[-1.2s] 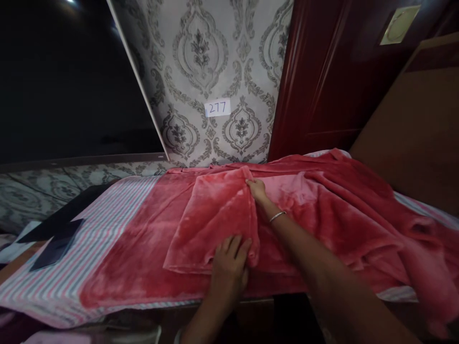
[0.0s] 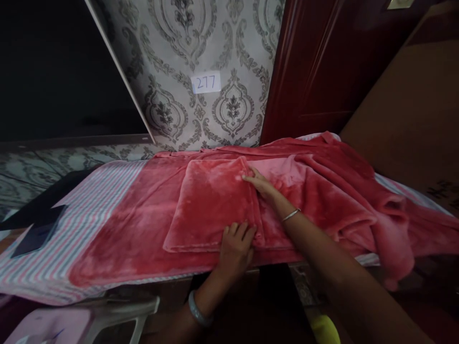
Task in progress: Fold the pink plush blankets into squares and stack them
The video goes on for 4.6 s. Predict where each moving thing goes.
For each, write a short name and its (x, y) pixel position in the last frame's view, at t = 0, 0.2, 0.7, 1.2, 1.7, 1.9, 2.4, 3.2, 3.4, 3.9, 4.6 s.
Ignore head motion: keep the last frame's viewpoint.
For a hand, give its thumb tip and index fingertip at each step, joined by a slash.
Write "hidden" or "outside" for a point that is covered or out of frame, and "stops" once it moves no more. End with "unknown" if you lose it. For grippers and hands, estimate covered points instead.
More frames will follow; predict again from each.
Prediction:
left hand: (247, 245)/(256, 228) (252, 243)/(257, 229) (210, 208)/(208, 191) (210, 209)/(208, 192) (199, 168)/(203, 168) (202, 165)/(203, 162) (195, 165)/(194, 165) (225, 172)/(225, 165) (217, 171)/(215, 165) (197, 168)/(191, 162) (223, 197)/(220, 184)

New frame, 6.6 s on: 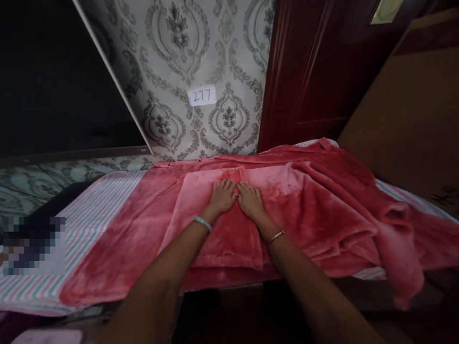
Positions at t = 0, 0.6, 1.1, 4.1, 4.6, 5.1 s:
pink plush blanket: (264, 214) (264, 214) (265, 212) (205, 207) (192, 222) (207, 221)
left hand: (235, 193)/(235, 183) (224, 195)/(220, 185) (202, 214)/(202, 200) (77, 238)/(76, 213) (73, 259)/(77, 247) unknown
right hand: (240, 195)/(237, 186) (241, 195)/(237, 186) (242, 194)/(239, 183) (194, 133)/(195, 127) (162, 176)/(164, 170) (183, 186)/(181, 174)

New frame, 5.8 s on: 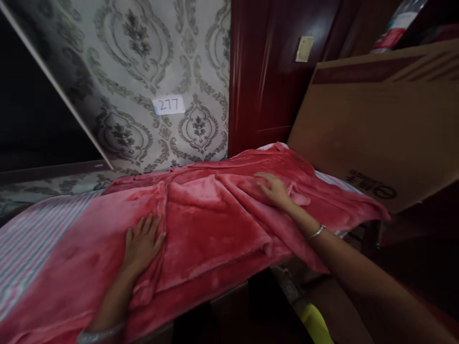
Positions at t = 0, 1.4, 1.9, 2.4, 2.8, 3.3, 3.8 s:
pink plush blanket: (183, 229) (191, 222) (191, 220) (191, 221) (190, 221) (195, 221) (189, 224)
left hand: (160, 230)/(159, 216) (158, 230)/(156, 217) (156, 234)/(152, 210) (158, 230)/(155, 217) stops
right hand: (257, 183)/(251, 179) (288, 139)/(287, 142) (286, 168)/(283, 165) unknown

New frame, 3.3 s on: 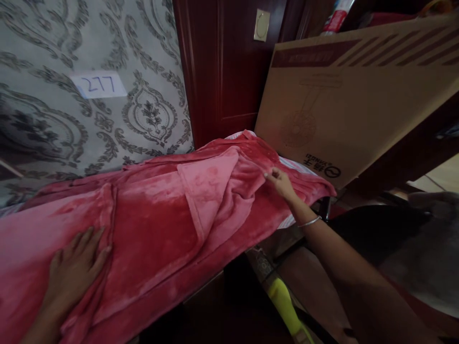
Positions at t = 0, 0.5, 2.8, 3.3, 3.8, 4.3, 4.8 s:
pink plush blanket: (151, 229) (151, 231) (160, 242) (153, 237) (153, 230) (154, 226) (160, 223)
left hand: (103, 246)/(99, 232) (103, 244)/(98, 231) (97, 259)/(94, 238) (101, 251)/(101, 234) (105, 245)/(102, 229) (149, 274)/(150, 253) (144, 279)/(151, 262)
right hand: (263, 173)/(269, 177) (272, 179)/(274, 182) (241, 150)/(239, 150) (182, 186)/(181, 176) (272, 195)/(275, 191) (283, 195)/(302, 184) (282, 194)/(283, 188)

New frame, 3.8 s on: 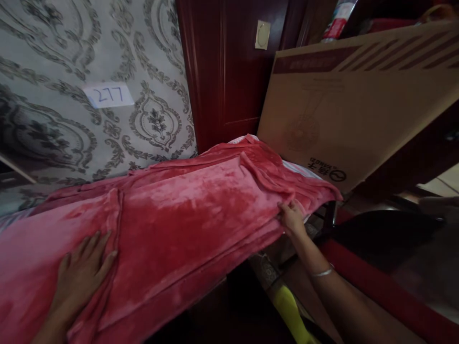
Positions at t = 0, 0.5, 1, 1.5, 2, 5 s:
pink plush blanket: (158, 234) (158, 230) (165, 227) (163, 225) (161, 226) (165, 234)
left hand: (111, 248)/(109, 232) (154, 279)/(155, 257) (149, 284)/(156, 266) (145, 287)/(152, 268) unknown
right hand: (276, 199)/(279, 195) (288, 199)/(307, 188) (286, 198)/(287, 192) (290, 208)/(291, 201) (300, 203)/(301, 203) (265, 170)/(264, 175)

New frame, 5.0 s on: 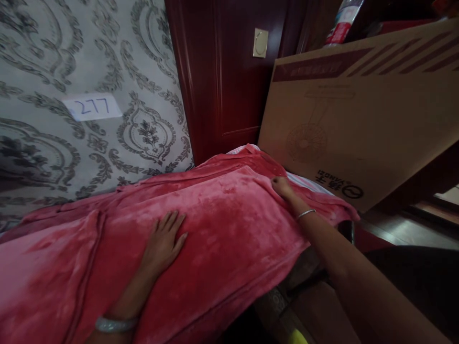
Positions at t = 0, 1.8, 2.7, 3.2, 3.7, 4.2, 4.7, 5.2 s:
pink plush blanket: (154, 263) (159, 262) (153, 263) (155, 261) (154, 264) (157, 258) (155, 250) (152, 250)
left hand: (184, 232)/(184, 215) (182, 234)/(182, 216) (184, 231)/(182, 214) (184, 230)/(182, 214) (186, 233)/(184, 214) (186, 232)/(184, 217) (189, 235)/(189, 217) (216, 249)/(213, 239)
right hand: (269, 184)/(268, 189) (252, 174)/(249, 170) (265, 184)/(267, 187) (257, 199)/(257, 187) (273, 206)/(273, 195) (289, 206)/(292, 206) (288, 208)/(292, 205) (296, 209)/(302, 212)

